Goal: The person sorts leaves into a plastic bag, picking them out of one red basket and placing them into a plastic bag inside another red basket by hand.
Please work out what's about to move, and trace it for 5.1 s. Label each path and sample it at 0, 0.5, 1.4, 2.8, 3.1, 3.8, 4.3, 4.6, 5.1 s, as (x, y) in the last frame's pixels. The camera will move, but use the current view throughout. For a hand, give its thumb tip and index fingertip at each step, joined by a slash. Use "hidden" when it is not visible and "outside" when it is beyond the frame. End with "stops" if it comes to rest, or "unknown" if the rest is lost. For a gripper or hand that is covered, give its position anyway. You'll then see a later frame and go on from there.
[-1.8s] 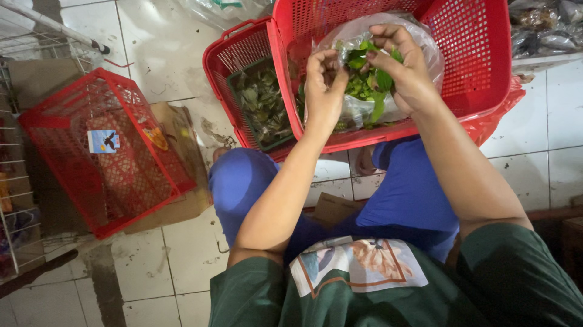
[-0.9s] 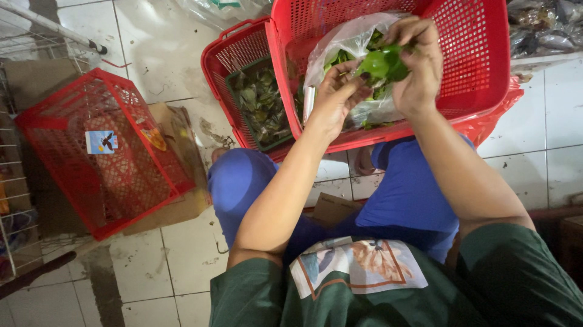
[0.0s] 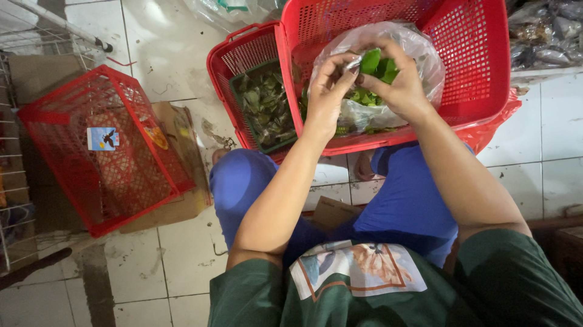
small clear plastic bag: (353, 73) (364, 73) (364, 62) (331, 61) (331, 59) (337, 65) (336, 77) (336, 75) (342, 75)
small bunch of green leaves: (376, 65) (380, 66) (362, 65) (328, 61) (328, 59) (334, 63) hidden hidden hidden
bunch of long light green leaves: hidden hidden hidden hidden hidden (388, 60) (384, 50) (363, 69) (365, 62)
left hand: (353, 73)/(353, 59) (366, 82)/(370, 59) (355, 71)/(358, 62) (324, 63)/(315, 52) (322, 61)/(315, 51) (329, 62)/(325, 55) (328, 61)/(333, 56) (334, 60)/(336, 57) (342, 67)/(343, 54)
right hand: (360, 82)/(366, 48) (377, 64)/(389, 55) (368, 70)/(383, 45) (360, 95)/(342, 83) (349, 89)/(341, 79) (388, 73)/(388, 54) (382, 59)/(388, 47) (357, 78)/(358, 70) (356, 73)/(364, 51)

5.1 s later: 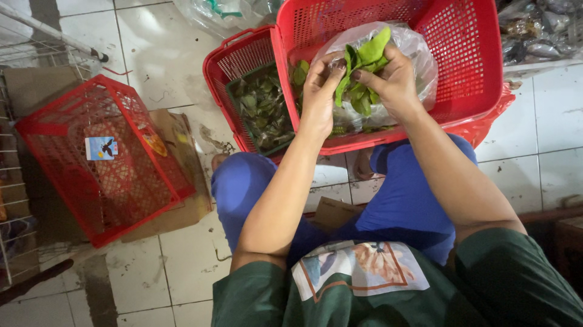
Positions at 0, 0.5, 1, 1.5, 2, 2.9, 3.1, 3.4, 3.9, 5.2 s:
small clear plastic bag: (341, 77) (351, 80) (360, 78) (346, 88) (342, 83) (335, 71) (341, 66) (357, 63) (357, 63) (356, 78)
bunch of long light green leaves: (363, 64) (366, 64) (367, 72) (353, 78) (349, 74) (336, 64) (341, 62) (357, 60) (354, 59) (352, 87)
left hand: (340, 69)/(341, 57) (347, 69)/(352, 57) (355, 70)/(361, 59) (340, 76)/(342, 65) (332, 75)/(328, 64) (330, 75)/(326, 66) (333, 77)/(335, 63) (345, 70)/(353, 61) (373, 100)/(375, 92) (351, 78)/(355, 71)
right hand: (354, 74)/(362, 53) (359, 74)/(366, 56) (367, 72)/(372, 57) (357, 83)/(366, 62) (368, 66)/(365, 52) (340, 82)/(342, 63) (347, 83)/(359, 49) (362, 69)/(370, 58) (373, 62)/(389, 61) (362, 75)/(371, 69)

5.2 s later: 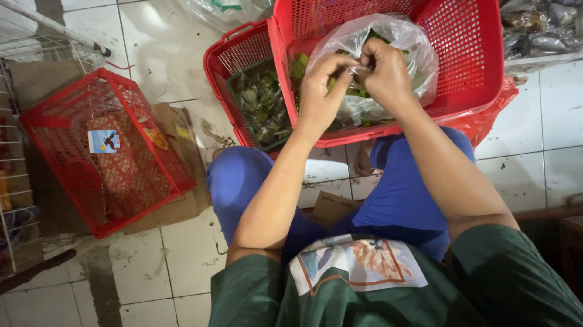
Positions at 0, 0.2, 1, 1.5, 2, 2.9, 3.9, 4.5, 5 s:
small clear plastic bag: (353, 74) (350, 70) (337, 71) (343, 77) (351, 82) (355, 102) (365, 97) (365, 97) (349, 74)
bunch of long light green leaves: (350, 84) (350, 83) (336, 71) hidden hidden (342, 123) (350, 127) (355, 123) (341, 72)
left hand: (348, 75)/(352, 68) (345, 66)/(339, 43) (346, 85)/(324, 47) (336, 93)/(339, 64) (352, 96)/(348, 62) (370, 105)/(364, 95) (367, 93)/(362, 101) (371, 92)/(371, 89) (351, 89)/(339, 78)
right hand: (360, 72)/(369, 66) (356, 73)/(354, 61) (356, 84)/(357, 58) (346, 88)/(343, 82) (355, 85)/(359, 78) (371, 67)/(371, 73) (395, 26)/(394, 30) (404, 4)/(402, 17) (376, 37)/(376, 38)

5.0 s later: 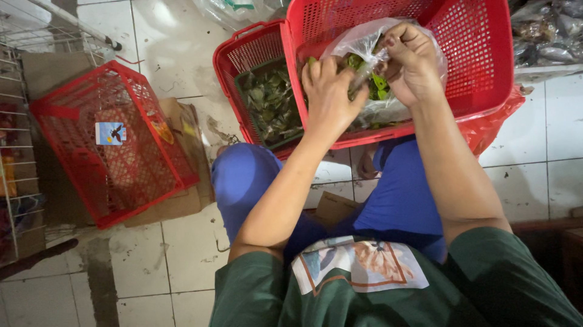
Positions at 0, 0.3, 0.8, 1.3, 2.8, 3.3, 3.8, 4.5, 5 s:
small clear plastic bag: (362, 74) (351, 69) (348, 68) (346, 62) (343, 75) (347, 77) (360, 74) (353, 76) (366, 77)
bunch of long light green leaves: (353, 73) (352, 71) (349, 68) (346, 66) (346, 89) (354, 83) (362, 78) (358, 82) (369, 82)
left hand: (363, 90)/(352, 79) (342, 82)/(340, 69) (341, 82)/(335, 67) (337, 68)/(329, 61) (339, 70)/(334, 62) (348, 72)/(342, 69) (355, 82)/(353, 72) (343, 67)/(343, 69) (356, 81)/(357, 63)
right hand: (391, 39)/(391, 41) (375, 53)/(382, 38) (373, 51)/(373, 44) (376, 53)/(376, 48) (356, 80)/(355, 74) (357, 78)/(359, 68) (367, 73)/(369, 68) (362, 79)/(358, 66) (368, 74)/(366, 62)

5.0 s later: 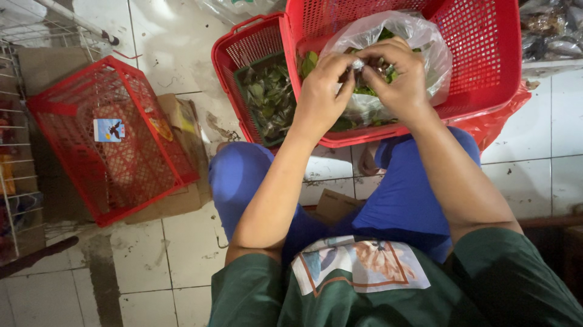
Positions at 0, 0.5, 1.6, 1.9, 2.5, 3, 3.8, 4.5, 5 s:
small clear plastic bag: (363, 73) (367, 69) (364, 68) (362, 62) (366, 71) (357, 72) (320, 60) (348, 64) (292, 58)
bunch of long light green leaves: (366, 77) (368, 78) (368, 67) (362, 54) (374, 70) (354, 74) (323, 66) (348, 69) (293, 60)
left hand: (352, 77)/(353, 58) (349, 69)/(358, 50) (345, 67)/(343, 67) (349, 71)/(345, 71) (368, 80)/(353, 52) (363, 82)/(354, 72) (330, 52)/(313, 39) (303, 48)/(305, 37) (268, 43)/(270, 35)
right hand: (365, 69)/(362, 57) (365, 55)/(376, 50) (353, 76)/(362, 65) (354, 71)/(359, 59) (366, 67)/(363, 65) (381, 50)/(379, 55) (366, 58)/(369, 33) (362, 62)/(366, 40) (362, 58)/(357, 48)

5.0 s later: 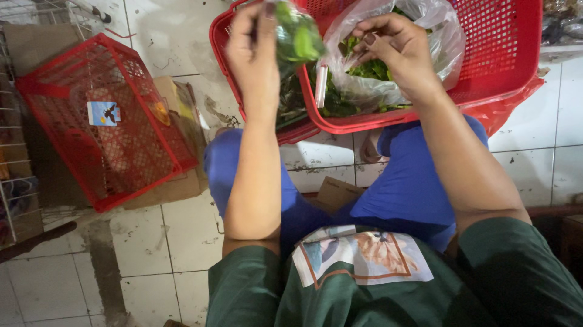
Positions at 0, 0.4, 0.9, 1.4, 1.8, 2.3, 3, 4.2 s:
white roll of plastic bags: (322, 86) (322, 86) (317, 87) (328, 43) (354, 26) (335, 33) (328, 29) (315, 30)
empty small clear plastic bag: hidden hidden hidden hidden hidden (354, 29) (370, 23) (366, 33)
left hand: (270, 19)/(272, 10) (250, 18)/outside (295, 21)/(286, 1) (301, 24)/(296, 5) (350, 40)/(349, 34) (346, 46)/(341, 37) (335, 38)/(322, 13) (355, 49)/(346, 48)
right hand: (369, 39)/(364, 28) (366, 39)/(363, 29) (331, 83)/(315, 77) (356, 49)/(353, 41) (356, 49)/(358, 43) (363, 49)/(375, 47) (393, 39)/(387, 4) (374, 50)/(377, 12)

